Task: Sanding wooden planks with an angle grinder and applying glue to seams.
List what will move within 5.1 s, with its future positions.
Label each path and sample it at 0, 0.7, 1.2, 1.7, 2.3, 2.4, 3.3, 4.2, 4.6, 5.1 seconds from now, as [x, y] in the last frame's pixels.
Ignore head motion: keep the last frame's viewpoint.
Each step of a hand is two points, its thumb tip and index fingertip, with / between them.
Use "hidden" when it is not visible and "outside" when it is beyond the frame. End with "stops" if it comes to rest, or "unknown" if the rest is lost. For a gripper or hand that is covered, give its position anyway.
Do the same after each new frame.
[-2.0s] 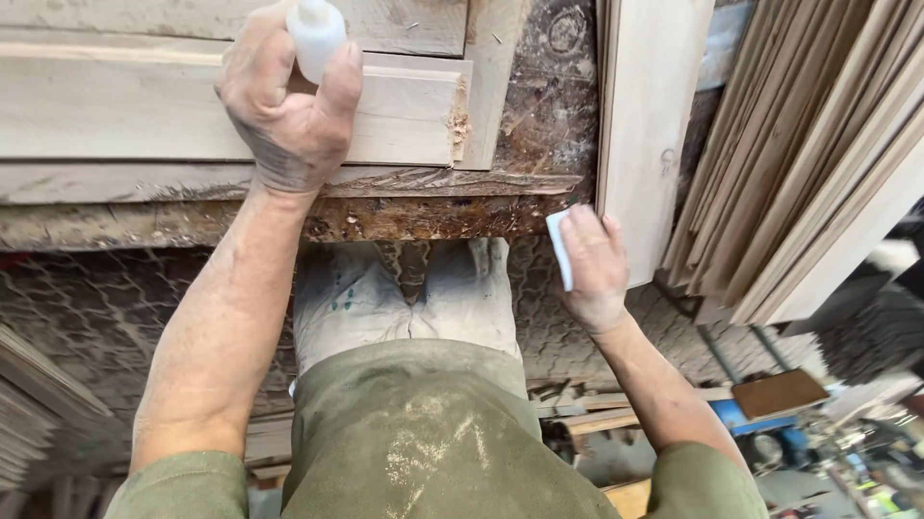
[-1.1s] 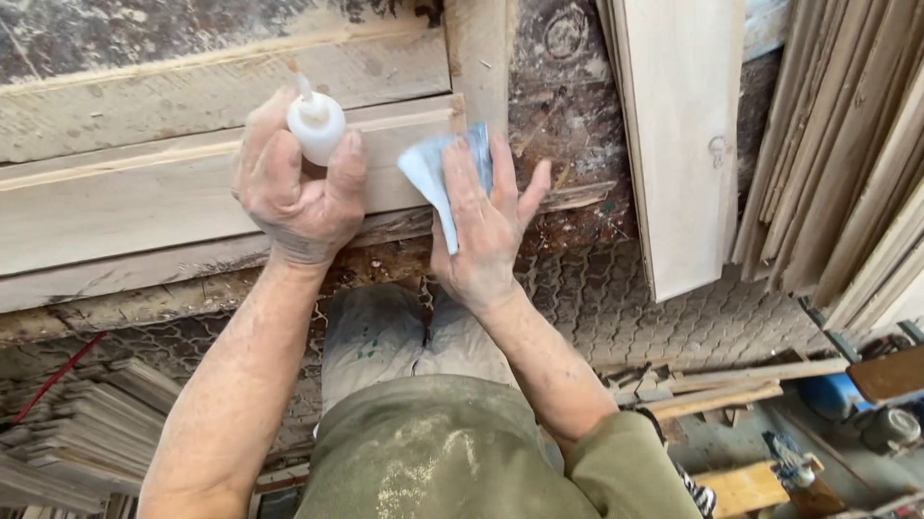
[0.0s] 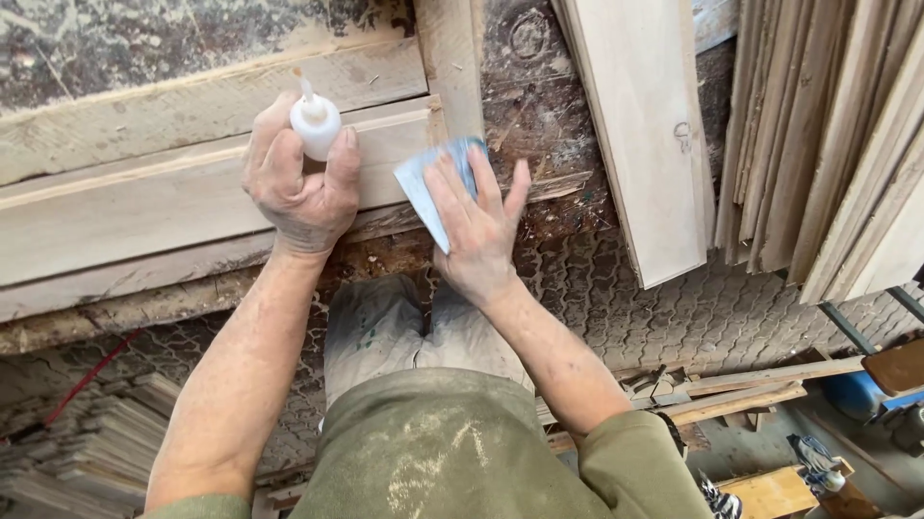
small white glue bottle: [315, 123] [306, 155] [419, 247] [428, 243] [426, 242] [425, 241] [435, 242] [411, 301] [323, 300] [306, 291]
blue metal scraper: [439, 185] [457, 295] [598, 190] [604, 188] [606, 184] [608, 185] [613, 187] [636, 85] stops
left hand: [346, 134]/[325, 141] [350, 157]/[335, 169] [447, 237]/[425, 257] [451, 238]/[431, 261] [449, 239]/[433, 260] [447, 236]/[433, 255] [458, 239]/[445, 253] [445, 282]/[436, 282] [372, 269]/[365, 290] [360, 271]/[360, 285]
right hand: [424, 197]/[426, 163] [459, 309]/[449, 275] [598, 211]/[583, 178] [606, 210]/[590, 174] [600, 212]/[595, 171] [597, 216]/[597, 172] [598, 211]/[599, 173] [524, 275]/[527, 244] [567, 166]/[618, 101] [568, 160]/[615, 93]

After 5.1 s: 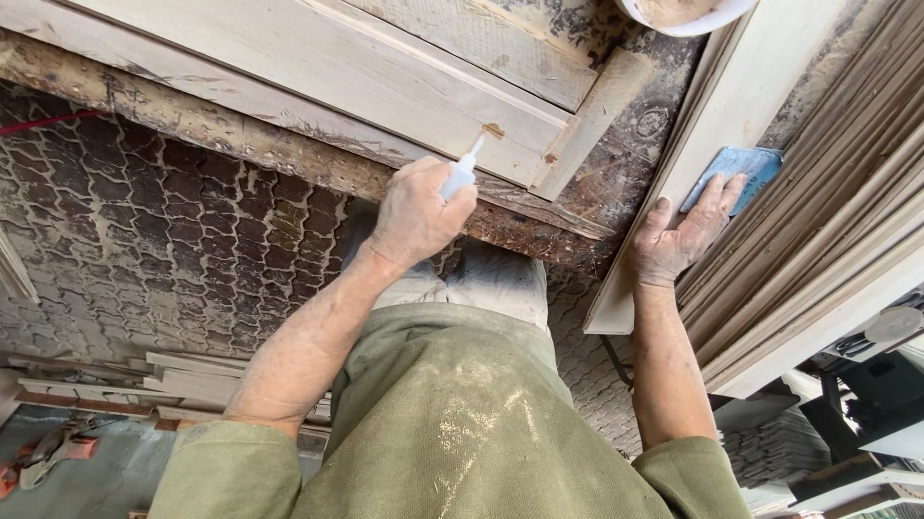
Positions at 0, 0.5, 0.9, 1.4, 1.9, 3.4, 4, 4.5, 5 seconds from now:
small white glue bottle: [459, 176] [402, 142] [527, 231] [549, 226] [580, 165] stops
blue metal scraper: [733, 180] [733, 180] [733, 180] [733, 180] [733, 180] [733, 180] [733, 180] [538, 80] [410, 65]
pale wooden plank: [339, 65] [339, 65] [339, 65] [339, 65] [339, 65] outside outside outside outside
left hand: [469, 190]/[449, 203] [403, 160]/[405, 164] [535, 269]/[527, 244] [557, 266]/[564, 247] [462, 189]/[454, 174] outside outside outside outside
right hand: [657, 199]/[717, 174] [665, 191]/[729, 164] [516, 269]/[534, 227] [543, 273]/[561, 240] [583, 265]/[626, 232] outside [585, 91]/[632, 64] [535, 87]/[525, 66] [372, 100]/[370, 50]

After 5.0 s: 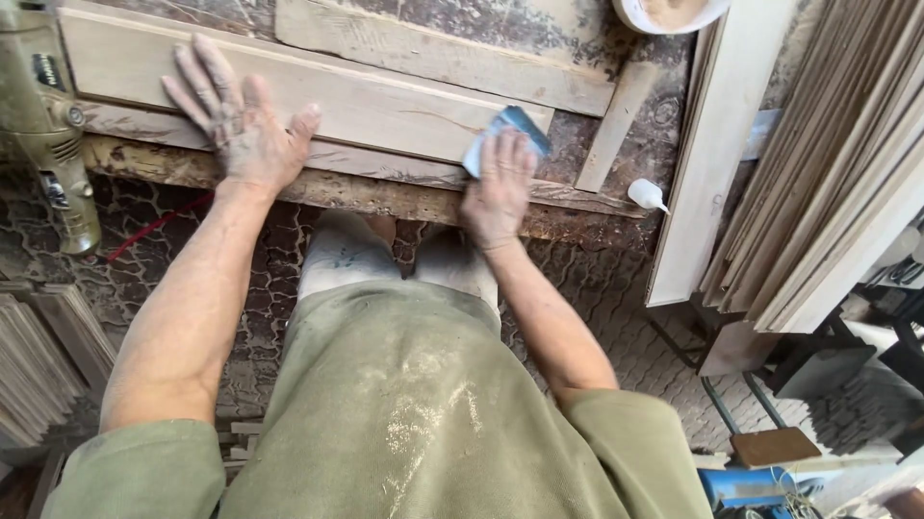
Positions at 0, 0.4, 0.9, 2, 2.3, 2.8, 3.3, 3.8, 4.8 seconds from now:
blue metal scraper: [507, 141] [543, 134] [724, 151] stops
pale wooden plank: [310, 92] [333, 93] [324, 114] stops
angle grinder with yellow sanding disc: [43, 115] [43, 115] outside [90, 391] outside [203, 238] [575, 284] [567, 273] [78, 236]
left hand: [308, 115]/[241, 57] [250, 104]/[212, 83] [97, 62]/[3, 14] [241, 265]/[187, 268] [152, 224]/[92, 212] [247, 216]/[168, 180] [459, 258]/[424, 216] [454, 247]/[417, 207] [150, 209]/[60, 192]
right hand: [475, 172]/[476, 136] [540, 162]/[514, 119] [597, 173]/[617, 144] [330, 323]/[326, 282] [291, 320]/[272, 254] [430, 256]/[436, 220] [501, 252]/[499, 253] [513, 235]/[508, 252] [509, 203]/[511, 225]

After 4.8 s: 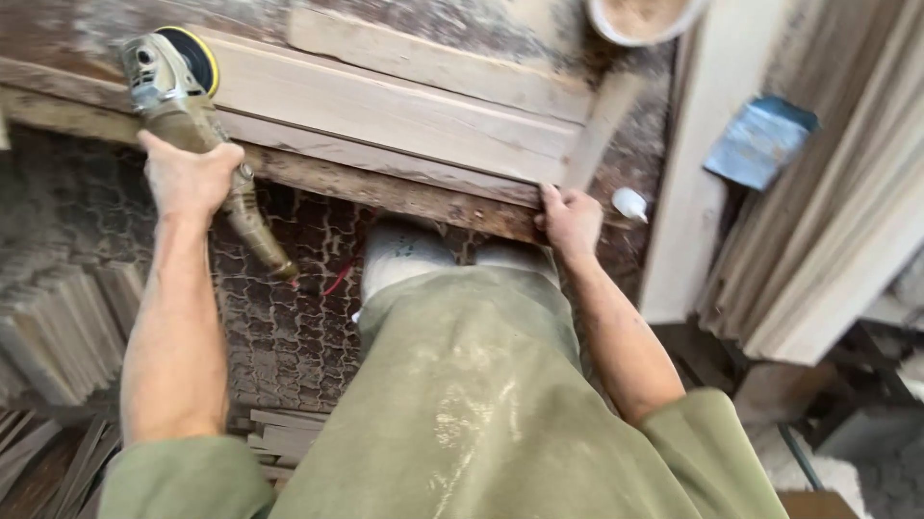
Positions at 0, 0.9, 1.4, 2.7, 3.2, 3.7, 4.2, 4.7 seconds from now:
angle grinder with yellow sanding disc: [192, 137] [467, 184] [486, 200] [536, 202] [273, 170] [343, 180] [445, 184] [146, 153]
left hand: [236, 159]/[169, 137] [470, 218]/[440, 177] [481, 228]/[454, 183] [517, 237]/[504, 196] [301, 191]/[243, 160] [364, 207]/[315, 176] [441, 219]/[415, 185] [181, 174]/[134, 163]
right hand: [551, 191]/[552, 215] [548, 242]/[548, 239] [545, 252]/[546, 245] [577, 110]/[580, 111] [587, 111]/[587, 107] [583, 104]/[586, 101] [580, 93]/[585, 91] [552, 72]/[557, 70]

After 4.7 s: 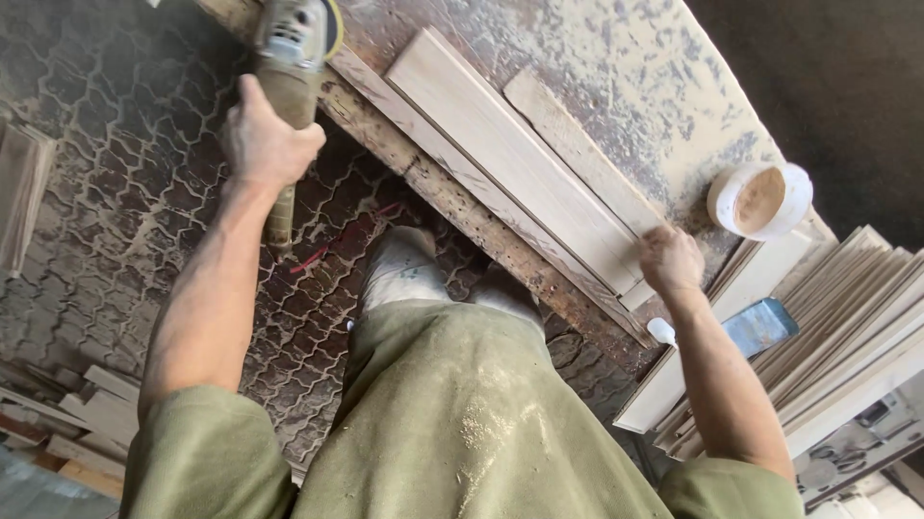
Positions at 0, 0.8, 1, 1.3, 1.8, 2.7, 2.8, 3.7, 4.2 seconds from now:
pale wooden plank: [523, 170] [548, 158] [572, 131] [601, 160] [601, 192] [612, 167] [629, 168] [609, 201] [595, 201]
angle grinder with yellow sanding disc: [287, 94] [276, 305] [314, 331] [399, 352] [440, 352] [444, 357] [433, 359] [432, 310] [435, 350]
left hand: [306, 132]/[267, 94] [308, 325]/[272, 285] [343, 342]/[304, 314] [421, 366]/[391, 355] [450, 368]/[419, 353] [456, 377]/[428, 360] [447, 377]/[424, 363] [442, 331]/[413, 314] [447, 367]/[423, 354]
right hand: [636, 240]/[635, 239] [550, 155]/[560, 164] [604, 63]/[608, 50] [646, 150]/[643, 181] [544, 238]/[573, 160] [566, 224]/[537, 161] [572, 211]/[559, 173] [577, 239]/[568, 203] [581, 237]/[569, 187]

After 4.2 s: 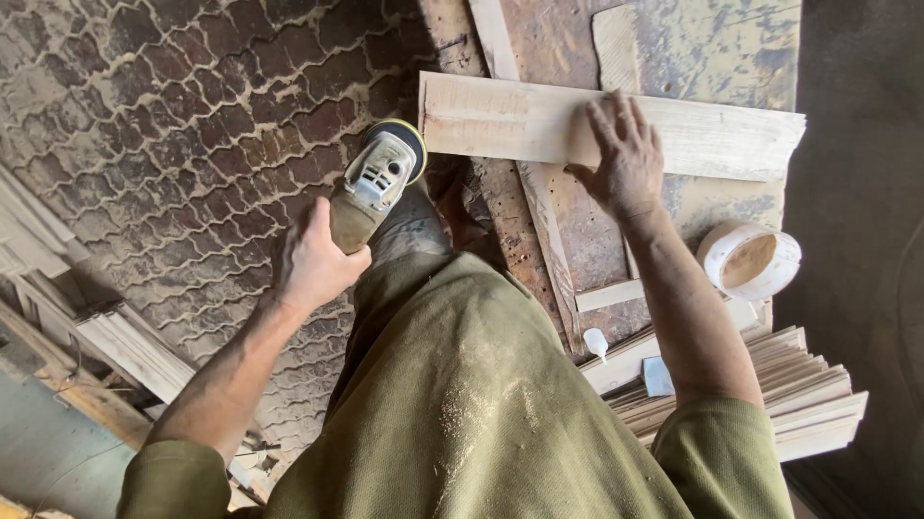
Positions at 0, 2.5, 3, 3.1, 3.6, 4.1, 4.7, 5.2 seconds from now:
angle grinder with yellow sanding disc: [357, 213] outside outside outside outside outside outside outside
pale wooden plank: [632, 358] [632, 358] [670, 370] [676, 370] [716, 274] [651, 114] [634, 132] [639, 131]
left hand: [362, 240]/[338, 212] outside outside outside outside outside [376, 16]/outside [516, 10]/outside
right hand: [570, 166]/[591, 97] [553, 328]/[579, 347] [548, 392]/[561, 384] [564, 387]/[558, 383] [560, 367]/[586, 355] [568, 191]/[602, 175] [554, 191]/[591, 176] [548, 252]/[580, 246]

